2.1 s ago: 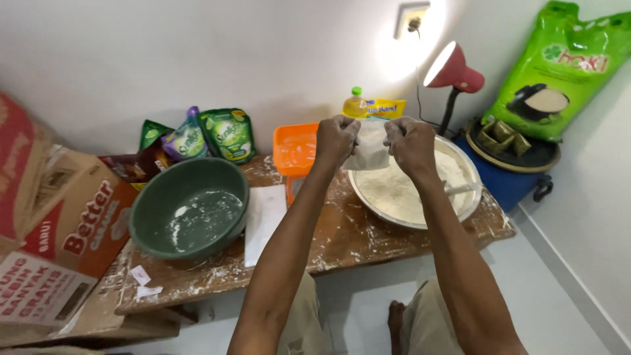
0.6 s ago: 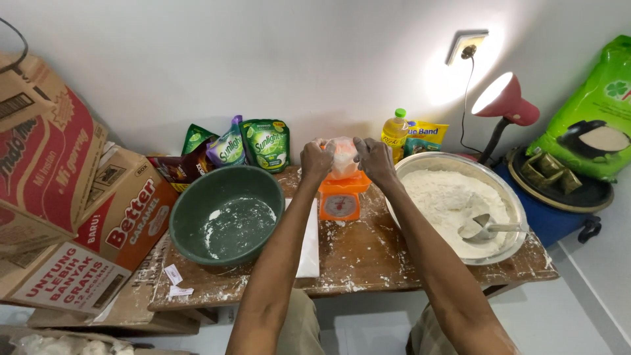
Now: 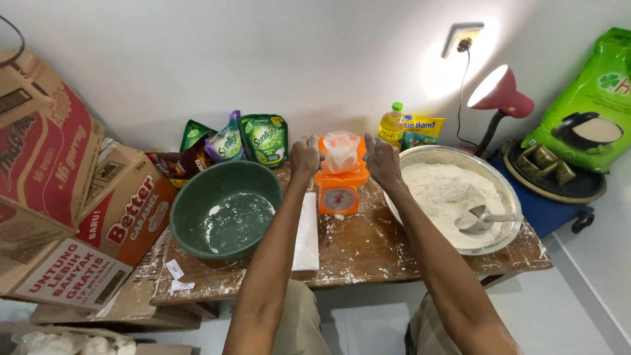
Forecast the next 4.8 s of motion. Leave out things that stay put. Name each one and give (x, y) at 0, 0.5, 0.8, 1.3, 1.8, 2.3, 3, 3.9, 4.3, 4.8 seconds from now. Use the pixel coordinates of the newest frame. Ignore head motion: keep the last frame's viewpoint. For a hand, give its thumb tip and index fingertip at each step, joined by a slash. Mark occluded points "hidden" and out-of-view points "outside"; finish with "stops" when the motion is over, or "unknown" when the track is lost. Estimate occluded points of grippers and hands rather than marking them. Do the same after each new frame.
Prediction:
small clear plastic bag of flour: (341, 154) (341, 154) (341, 154) (341, 154) (341, 156) (346, 147) (396, 164) (429, 207) (433, 208) (437, 211)
left hand: (311, 135)/(322, 145) (306, 146)/(312, 149) (310, 148)/(310, 147) (322, 141)/(321, 147) (332, 141)/(328, 146) (336, 133)/(337, 136) (387, 144)/(385, 152) (425, 184)/(423, 188) (429, 186)/(427, 188) (429, 191)/(429, 194)
right hand: (366, 132)/(363, 156) (376, 141)/(374, 155) (374, 143)/(372, 153) (364, 141)/(363, 154) (351, 142)/(351, 148) (358, 134)/(355, 147) (414, 141)/(409, 149) (441, 189)/(440, 189) (466, 200)/(470, 192) (497, 223)/(493, 229)

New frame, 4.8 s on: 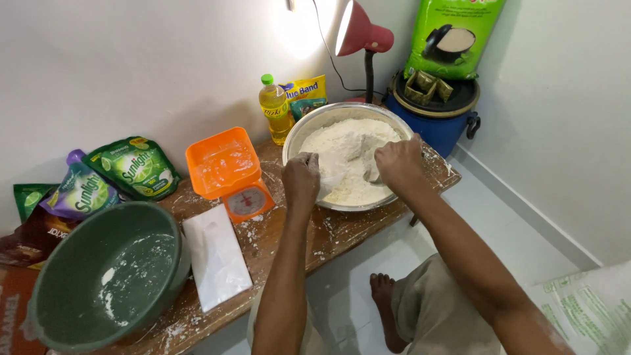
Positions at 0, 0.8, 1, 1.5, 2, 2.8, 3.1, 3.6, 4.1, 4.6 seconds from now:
small clear plastic bag of flour: (329, 174) (332, 175) (332, 175) (332, 174) (330, 173) (341, 174) stops
metal flour scoop: (375, 170) (395, 174) (382, 183) (367, 176) (382, 175) (391, 174) (376, 173) (365, 169) (352, 162) (345, 159)
left hand: (315, 156)/(318, 158) (316, 157)/(320, 159) (317, 156)/(320, 158) (318, 157)/(321, 159) (315, 153)/(319, 156) (331, 155)/(331, 157) stops
right hand: (390, 160)/(389, 168) (418, 191)/(420, 198) (404, 204)/(407, 209) (390, 196)/(390, 198) (398, 193)/(404, 196) (410, 186)/(412, 181) (399, 185)/(397, 179) (385, 177)/(388, 172) (371, 154)/(376, 155) (364, 144)/(369, 155)

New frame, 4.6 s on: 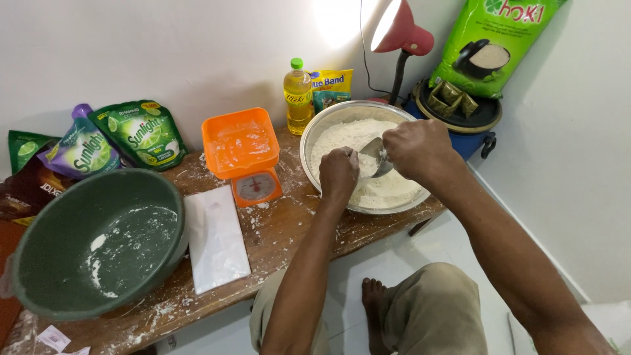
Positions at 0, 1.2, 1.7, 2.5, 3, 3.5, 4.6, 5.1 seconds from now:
small clear plastic bag of flour: (362, 175) (360, 171) (357, 171) (355, 169) (353, 167) (351, 166) (357, 163) (360, 155)
metal flour scoop: (375, 158) (375, 152) (399, 144) (400, 172) (406, 169) stops
left hand: (355, 155)/(356, 155) (352, 155)/(353, 154) (348, 153)/(351, 152) (348, 152)/(350, 152) (340, 147)/(343, 146) (339, 137)/(340, 137) (347, 142)/(350, 143) (349, 126)/(351, 127)
right hand: (397, 144)/(400, 157) (401, 145)/(404, 155) (430, 143)/(435, 156) (417, 160)/(417, 163) (362, 156)/(364, 172) (364, 148)/(361, 162) (373, 152)/(369, 160) (388, 137)/(370, 154)

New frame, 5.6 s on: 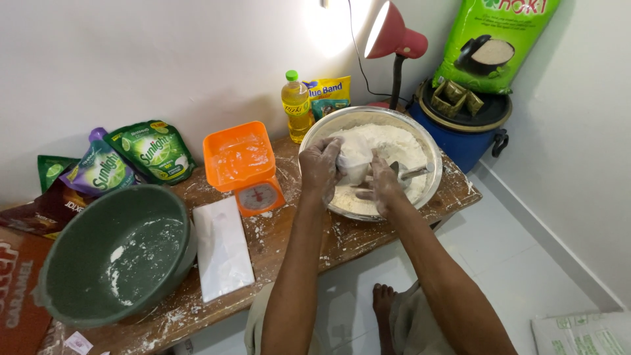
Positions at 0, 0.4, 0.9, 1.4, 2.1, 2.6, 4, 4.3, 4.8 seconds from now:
small clear plastic bag of flour: (353, 163) (349, 161) (332, 160) (268, 139) (236, 150) (235, 147) (227, 154) stops
left hand: (338, 139)/(340, 140) (340, 137)/(343, 137) (318, 136)/(319, 135) (242, 115)/(248, 116) (209, 132)/(216, 134) (205, 127)/(211, 138) (173, 195)/(194, 196) (166, 198)/(189, 200) (173, 198)/(190, 201)
right hand: (376, 153)/(369, 157) (359, 152)/(361, 155) (343, 141)/(344, 146) (273, 112)/(279, 120) (238, 127)/(242, 133) (232, 119)/(248, 139) (280, 162)/(282, 165) (286, 159)/(285, 162) (293, 155)/(287, 159)

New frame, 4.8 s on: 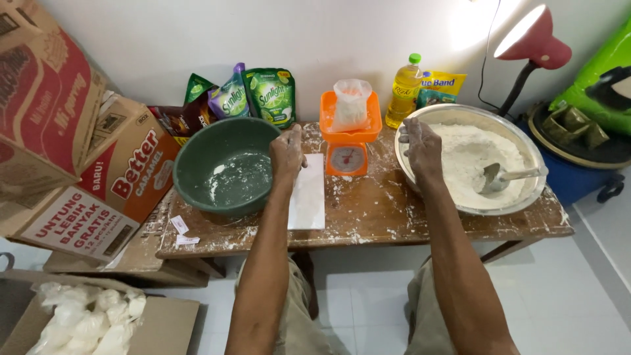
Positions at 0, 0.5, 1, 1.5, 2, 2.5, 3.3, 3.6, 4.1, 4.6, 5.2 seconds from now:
small clear plastic bag of flour: (350, 106) (350, 106) (349, 104) (351, 97) (389, 94) (434, 147) (457, 160) (447, 164) (452, 167) stops
left hand: (299, 128)/(307, 136) (321, 97)/(315, 103) (341, 81)/(330, 89) (342, 81)/(344, 86) (378, 72)/(381, 81) (436, 126)/(422, 131) (463, 133)/(460, 139) (452, 135)/(448, 140) (455, 142)/(450, 148) (456, 146)/(449, 152) (457, 146)/(451, 153)
right hand: (416, 117)/(404, 123) (402, 97)/(393, 114) (358, 80)/(366, 102) (362, 86)/(363, 100) (405, 77)/(404, 96) (452, 126)/(447, 138) (508, 144)/(516, 140) (512, 175)/(508, 182) (537, 192)/(531, 195) (522, 192)/(522, 196) (538, 194)/(537, 198)

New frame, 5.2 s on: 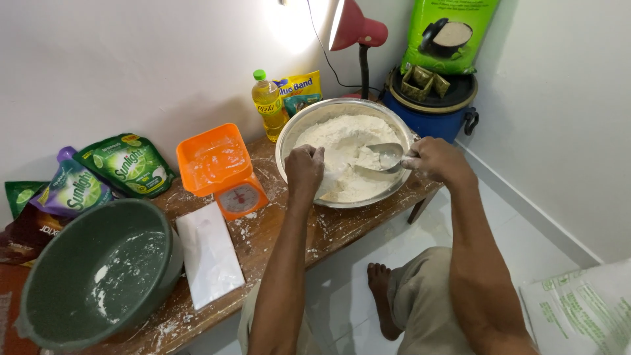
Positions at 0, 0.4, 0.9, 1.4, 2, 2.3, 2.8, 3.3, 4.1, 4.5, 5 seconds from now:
small clear plastic bag of flour: (332, 171) (334, 167) (332, 170) (332, 172) (329, 170) (328, 171) (325, 167) (323, 169) (321, 171) (325, 168) (333, 158)
metal flour scoop: (385, 158) (386, 156) (362, 161) (343, 157) (325, 159) (320, 161) (314, 155) (370, 157) (393, 154) stops
left hand: (322, 149)/(322, 156) (322, 148)/(323, 154) (325, 149)/(325, 155) (326, 151)/(326, 155) (320, 152)/(324, 153) (318, 152)/(322, 153) (312, 151)/(317, 151) (309, 150)/(314, 151) (308, 141)/(310, 142) (315, 134)/(319, 133) (320, 140)/(324, 145)
right hand: (406, 163)/(408, 166) (409, 162)/(407, 160) (385, 165)/(386, 163) (361, 146)/(363, 146) (338, 132)/(340, 145) (331, 133)/(335, 148) (338, 125)/(340, 140) (389, 141)/(388, 149) (331, 153)/(334, 165) (334, 142)/(334, 150) (345, 131)/(342, 138)

